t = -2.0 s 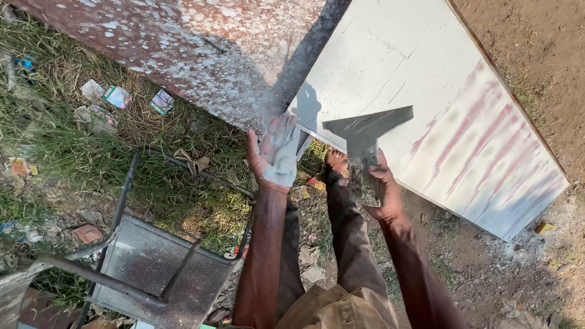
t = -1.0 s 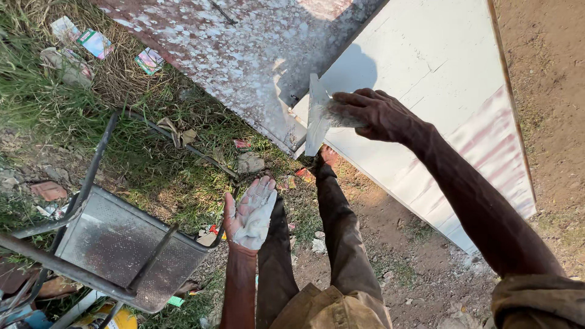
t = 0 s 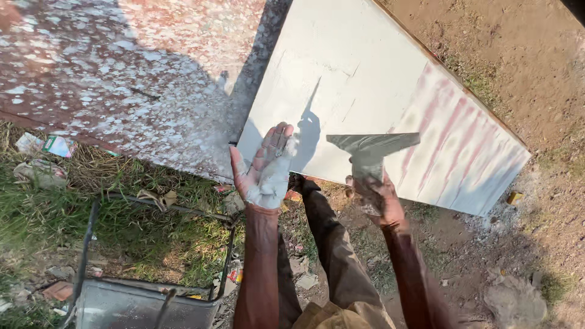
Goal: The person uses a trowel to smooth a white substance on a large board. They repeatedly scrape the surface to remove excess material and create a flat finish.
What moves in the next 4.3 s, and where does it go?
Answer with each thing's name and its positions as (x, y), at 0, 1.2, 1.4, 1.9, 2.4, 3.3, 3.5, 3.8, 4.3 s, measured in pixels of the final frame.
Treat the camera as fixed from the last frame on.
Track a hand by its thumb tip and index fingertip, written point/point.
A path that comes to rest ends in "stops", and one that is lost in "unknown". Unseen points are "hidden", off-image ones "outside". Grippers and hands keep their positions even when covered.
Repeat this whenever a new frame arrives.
T-shaped metal scraper trowel: (368, 159) outside (324, 121) (383, 138) (328, 13) (323, 18) (325, 23) (309, 57) (260, 185)
lump of white putty: (272, 181) (264, 222) (258, 193) (268, 208) (267, 258) (270, 258) (267, 257) (256, 253) (239, 246)
left hand: (231, 147)/(276, 127) (224, 192)/(253, 169) (215, 166)/(251, 141) (238, 173)/(273, 161) (243, 225)/(270, 214) stops
right hand: (371, 177)/(370, 161) (334, 21)/outside (347, 137)/(320, 127) (399, 146)/(380, 137) (308, 29)/(334, 6) (307, 10)/outside (308, 13)/(324, 2) (292, 74)/(310, 53) (263, 206)/(267, 184)

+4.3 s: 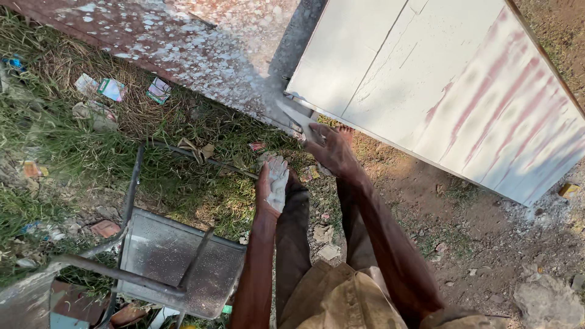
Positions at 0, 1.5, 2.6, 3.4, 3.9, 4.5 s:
T-shaped metal scraper trowel: (305, 126) (452, 185) (471, 49) (396, 144) (367, 167) (418, 137)
lump of white putty: (277, 189) hidden (368, 209) (326, 212) (333, 185) (342, 144)
left hand: (263, 159)/(276, 151) (424, 145)/(416, 147) (372, 182)/(367, 183) (328, 186)/(328, 183) (344, 125)/(362, 130) (324, 110)/(343, 98)
right hand: (308, 145)/(312, 128) (489, 192)/(444, 183) (464, 49)/(486, 33) (377, 150)/(405, 139) (363, 196)/(376, 163) (420, 158)/(407, 139)

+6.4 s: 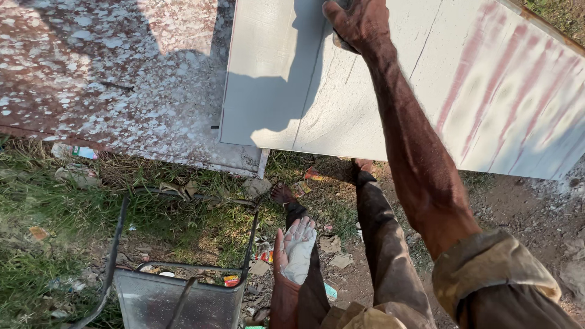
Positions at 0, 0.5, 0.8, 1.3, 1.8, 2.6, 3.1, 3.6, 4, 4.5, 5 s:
T-shaped metal scraper trowel: hidden (302, 192) (372, 199) (341, 198) (378, 171) hidden hidden hidden (239, 217) (275, 276) (357, 190)
lump of white putty: (298, 260) (276, 249) (304, 219) (301, 192) (292, 210) (294, 267) (290, 267) (284, 269) (232, 268) (255, 231) (279, 241)
left hand: (276, 230)/(299, 218) (259, 220)/(275, 206) (286, 183)/(324, 177) (248, 177)/(287, 139) (252, 172)/(327, 173) (262, 247)/(292, 229) (259, 248)/(288, 229) (252, 250)/(281, 229) (199, 261)/(224, 232) (220, 235)/(250, 201) (224, 231)/(266, 185)

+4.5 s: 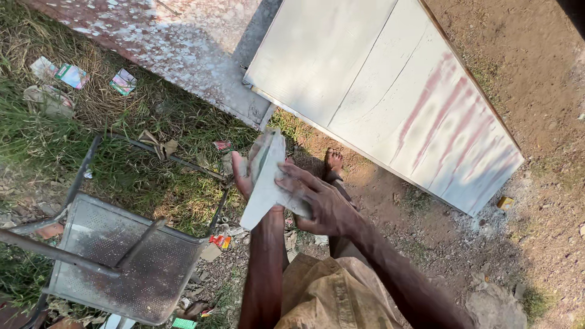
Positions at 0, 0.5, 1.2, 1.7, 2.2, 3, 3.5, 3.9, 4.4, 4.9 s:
T-shaped metal scraper trowel: (274, 186) (349, 139) (424, 99) (437, 55) (413, 92) (367, 162) (387, 200) (427, 180) (430, 75) (422, 80)
lump of white putty: (259, 157) (279, 166) (289, 176) (313, 202) (298, 182) (319, 146) (390, 181) (430, 167) hidden hidden
left hand: (227, 153)/(262, 129) (238, 143)/(281, 117) (264, 147)/(301, 141) (289, 179)/(317, 171) (266, 166)/(291, 146) (320, 107)/(339, 117) (394, 138)/(402, 145) (403, 119)/(422, 135) (342, 182)/(335, 187) (342, 193)/(338, 199)
right hand: (304, 216)/(289, 174) (360, 168)/(335, 149) (418, 120)/(430, 95) (436, 74)/(440, 51) outside (377, 178)/(368, 155) (410, 204)/(383, 191) (450, 192)/(422, 177) (421, 85)/(437, 70) (417, 81)/(425, 76)

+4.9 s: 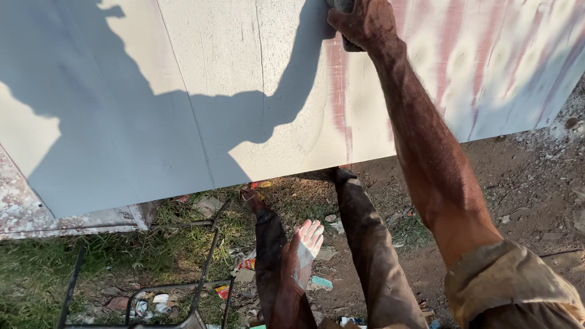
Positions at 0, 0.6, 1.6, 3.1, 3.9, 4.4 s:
T-shaped metal scraper trowel: (344, 9) (337, 129) (286, 216) hidden (286, 224) (286, 222)
lump of white putty: hidden hidden (250, 215) (259, 278) (239, 230) (262, 198)
left hand: (295, 231)/(309, 221) (272, 241)/(286, 228) (196, 200)/(238, 164) (238, 251)/(263, 234) (218, 215)/(241, 190) (214, 197)/(246, 158)
right hand: (334, 18)/outside (323, 152)/(343, 121) (300, 246)/(291, 216) unknown

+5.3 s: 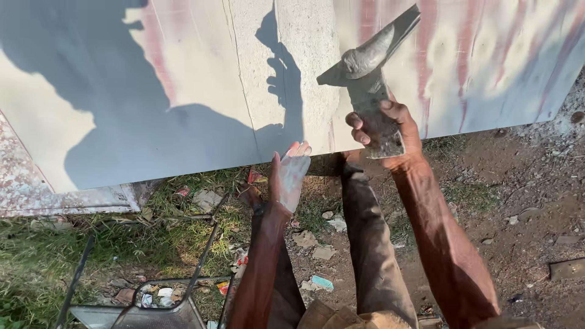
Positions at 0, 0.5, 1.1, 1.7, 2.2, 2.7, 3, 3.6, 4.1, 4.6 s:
T-shaped metal scraper trowel: (370, 82) (363, 55) (357, 31) (339, 149) (296, 197) (316, 172) (263, 6) (253, 6) (268, 30) (302, 186)
lump of white putty: (364, 58) hidden hidden hidden hidden (259, 182) (270, 237) (274, 251) (272, 253) (266, 253)
left hand: (281, 154)/(304, 145) (286, 204)/(305, 195) (291, 200)/(309, 190) (268, 216)/(284, 206) (267, 165)/(297, 157) (213, 164)/(254, 137) (245, 206)/(272, 192) (251, 222)/(275, 209) (251, 223)/(276, 210) (248, 223)/(267, 209)

